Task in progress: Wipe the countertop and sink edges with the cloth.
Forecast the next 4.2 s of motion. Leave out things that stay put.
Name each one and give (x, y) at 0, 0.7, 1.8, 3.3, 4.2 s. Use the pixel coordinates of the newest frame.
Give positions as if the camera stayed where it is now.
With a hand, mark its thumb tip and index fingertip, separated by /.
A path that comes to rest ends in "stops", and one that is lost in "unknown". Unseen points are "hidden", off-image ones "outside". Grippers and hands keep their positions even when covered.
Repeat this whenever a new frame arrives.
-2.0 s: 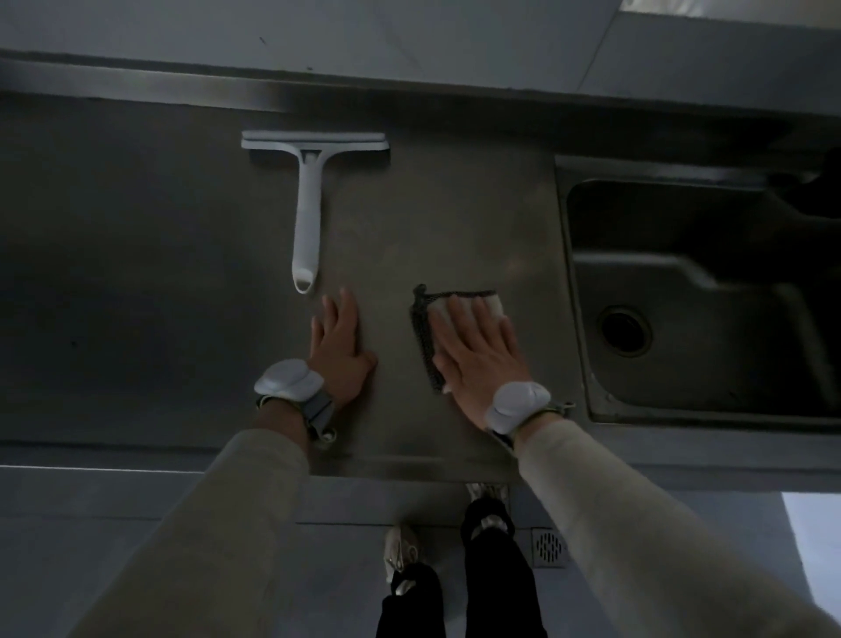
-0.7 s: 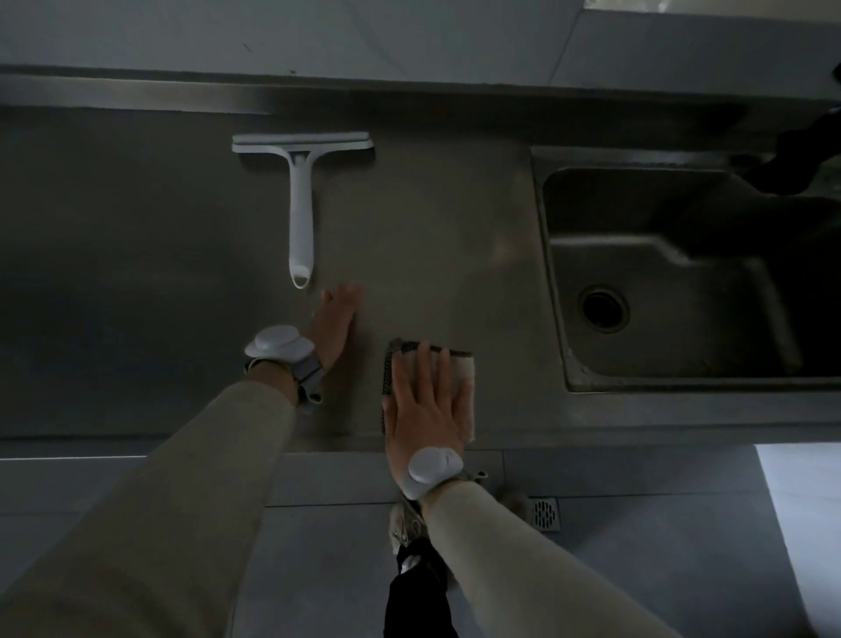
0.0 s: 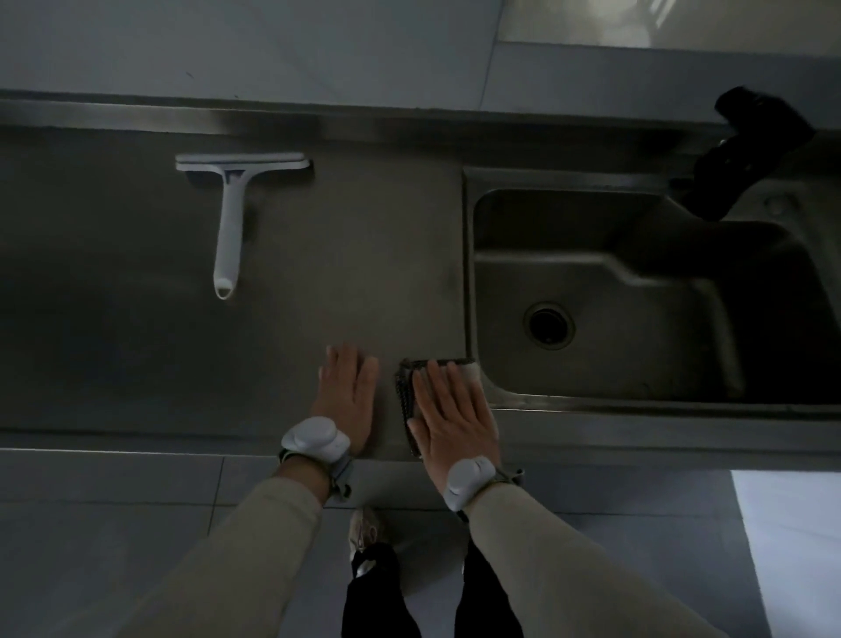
white and gray cleaning cloth: (443, 403) (534, 420) (620, 418) outside (831, 429)
left hand: (370, 361)/(355, 362) (449, 395)/(431, 392) (517, 411)/(505, 369) (821, 423)/(783, 389) (792, 453)/(781, 413)
right hand: (416, 417)/(424, 379) (530, 436)/(519, 405) (590, 411)/(590, 392) outside (831, 429)/(802, 414)

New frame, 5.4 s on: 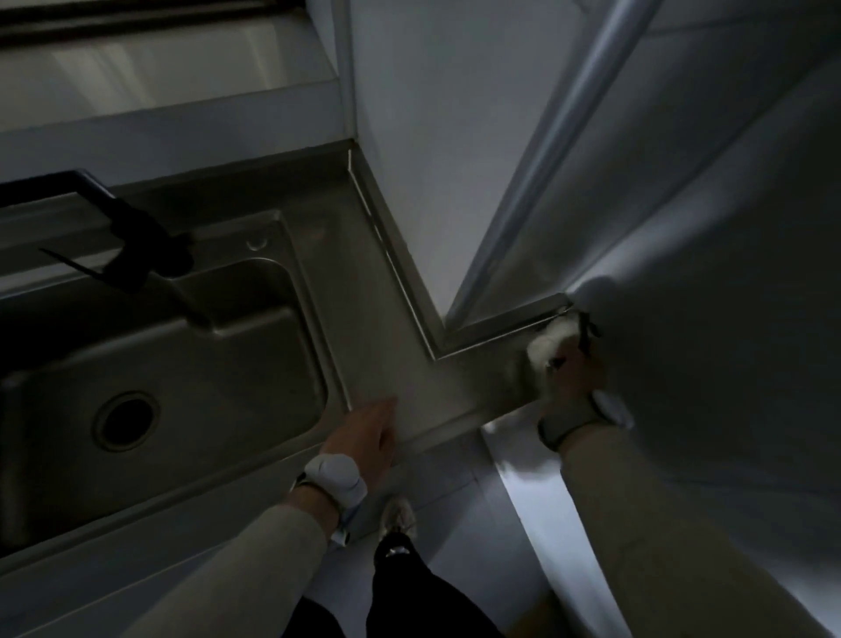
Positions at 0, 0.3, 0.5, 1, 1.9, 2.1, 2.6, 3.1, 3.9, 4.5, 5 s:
white and gray cleaning cloth: (557, 342) (537, 347) (540, 353) (463, 379) (376, 396) (360, 380) (324, 281) (286, 224) (280, 191) (211, 214) (276, 200)
left hand: (392, 424)/(396, 396) (394, 423)/(386, 402) (387, 435)/(379, 402) (379, 433)/(376, 403) (260, 438)/(278, 401) (253, 425)/(269, 393) (247, 328)/(249, 313) (226, 287)/(214, 256) (216, 277)/(209, 244) (223, 270)/(214, 236) (226, 289)/(220, 260)
right hand: (563, 344)/(564, 338) (527, 349)/(533, 334) (521, 352)/(528, 333) (449, 380)/(443, 365) (359, 407)/(375, 371) (340, 395)/(348, 355) (303, 297)/(301, 264) (277, 242)/(267, 213) (265, 194)/(269, 183) (197, 227)/(184, 220) (279, 211)/(256, 195)

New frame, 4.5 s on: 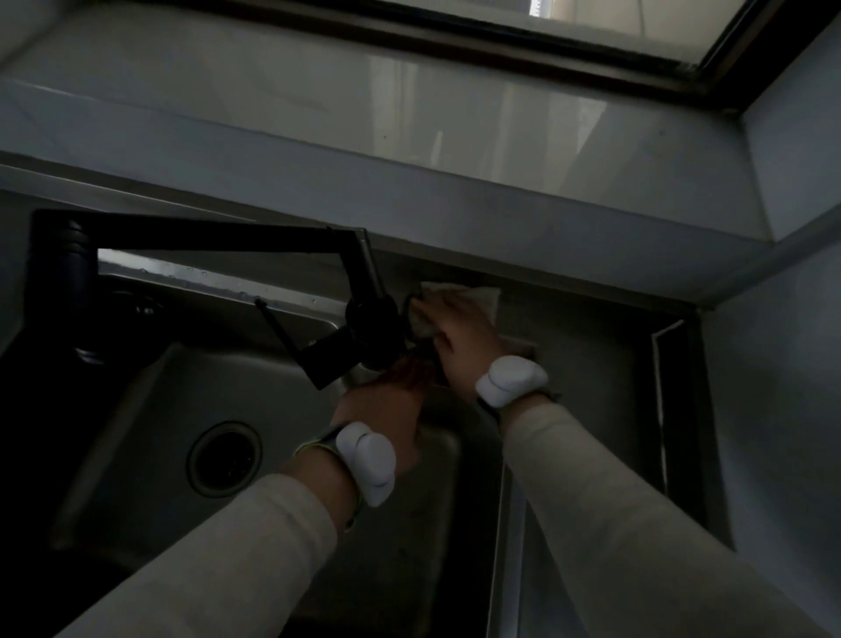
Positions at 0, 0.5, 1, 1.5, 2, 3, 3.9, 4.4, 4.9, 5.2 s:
white and gray cleaning cloth: (455, 316) (541, 335) (617, 362) (572, 428) (458, 364) (602, 459) (384, 579) (14, 534) (59, 301) outside
left hand: (433, 410)/(445, 352) (418, 428)/(429, 377) (424, 431)/(428, 368) (395, 431)/(402, 369) (341, 464)/(362, 417) (344, 560)/(361, 502) (84, 598)/(136, 516) outside outside outside
right hand: (432, 330)/(416, 302) (536, 353)/(517, 315) (612, 380)/(617, 367) (576, 441)/(576, 420) (434, 356)/(442, 345) (599, 481)/(617, 437) (374, 627)/(409, 547) (47, 502)/(26, 513) (69, 298)/(60, 290) outside/(14, 205)

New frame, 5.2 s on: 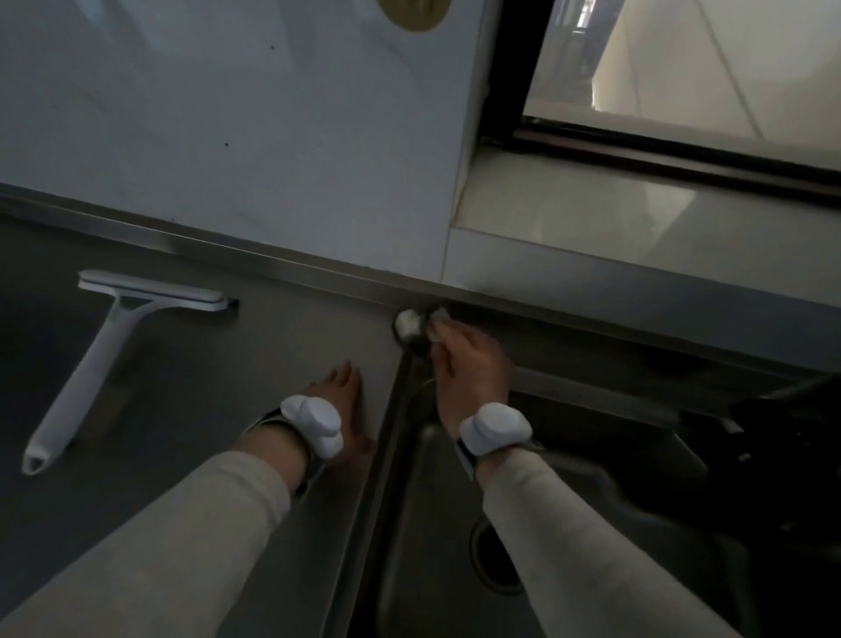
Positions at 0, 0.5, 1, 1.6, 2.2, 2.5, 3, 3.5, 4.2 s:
white and gray cleaning cloth: (426, 330) (415, 335) (529, 360) (659, 387) (557, 382) (646, 393) (509, 368) (403, 345) (357, 446)
left hand: (380, 438)/(359, 356) (386, 450)/(360, 357) (388, 453)/(355, 359) (391, 461)/(357, 373) (389, 459)/(361, 365) (387, 458)/(360, 358) (385, 454)/(361, 357) (384, 456)/(366, 353) (325, 546)/(342, 474)
right hand: (440, 344)/(434, 325) (401, 348)/(388, 322) (530, 387)/(515, 351) (647, 389)/(693, 386) (557, 397)/(548, 368) (634, 409)/(666, 381) (494, 395)/(516, 353) (402, 353)/(393, 323) (356, 472)/(350, 433)

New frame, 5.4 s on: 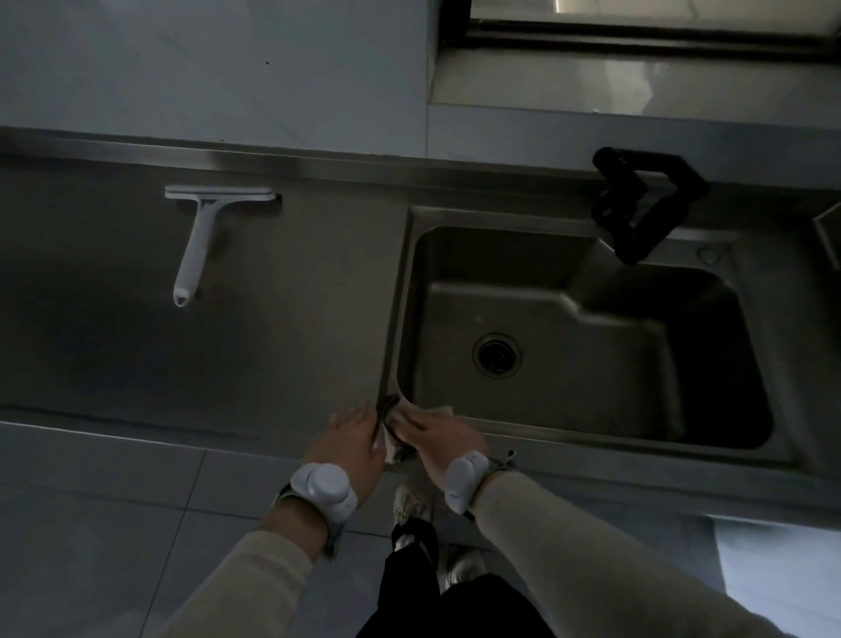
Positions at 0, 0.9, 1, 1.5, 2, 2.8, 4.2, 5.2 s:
white and gray cleaning cloth: (410, 429) (632, 448) (652, 447) (675, 447) (537, 432) (375, 361) (404, 195) (494, 207)
left hand: (385, 436)/(385, 405) (485, 490)/(483, 441) (489, 489)/(488, 439) (467, 491)/(463, 442) (379, 474)/(398, 428) (310, 404)/(325, 368) (373, 269)/(368, 238) (376, 277)/(371, 235)
right hand: (416, 451)/(391, 414) (641, 451)/(620, 423) (666, 451)/(647, 422) (666, 471)/(661, 437) (511, 426)/(527, 425) (370, 383)/(384, 356) (415, 190)/(419, 175) (495, 218)/(483, 199)

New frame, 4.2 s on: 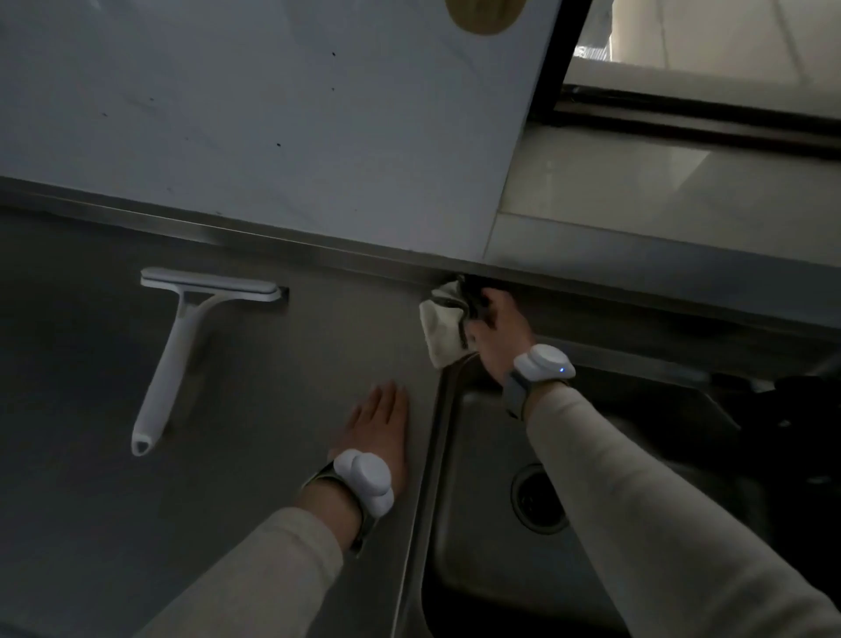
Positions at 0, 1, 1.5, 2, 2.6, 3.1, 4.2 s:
white and gray cleaning cloth: (453, 322) (571, 339) (675, 362) (687, 365) (509, 328) (477, 370) (407, 517)
left hand: (404, 431)/(400, 378) (407, 434)/(404, 364) (410, 437)/(405, 364) (411, 437)/(407, 363) (407, 437)/(404, 362) (404, 428)/(400, 364) (265, 589)/(270, 510)
right hand: (471, 321)/(476, 295) (572, 356)/(555, 323) (642, 357)/(697, 341) (648, 365)/(699, 347) (490, 337)/(485, 311) (479, 367)/(460, 353) (415, 493)/(416, 482)

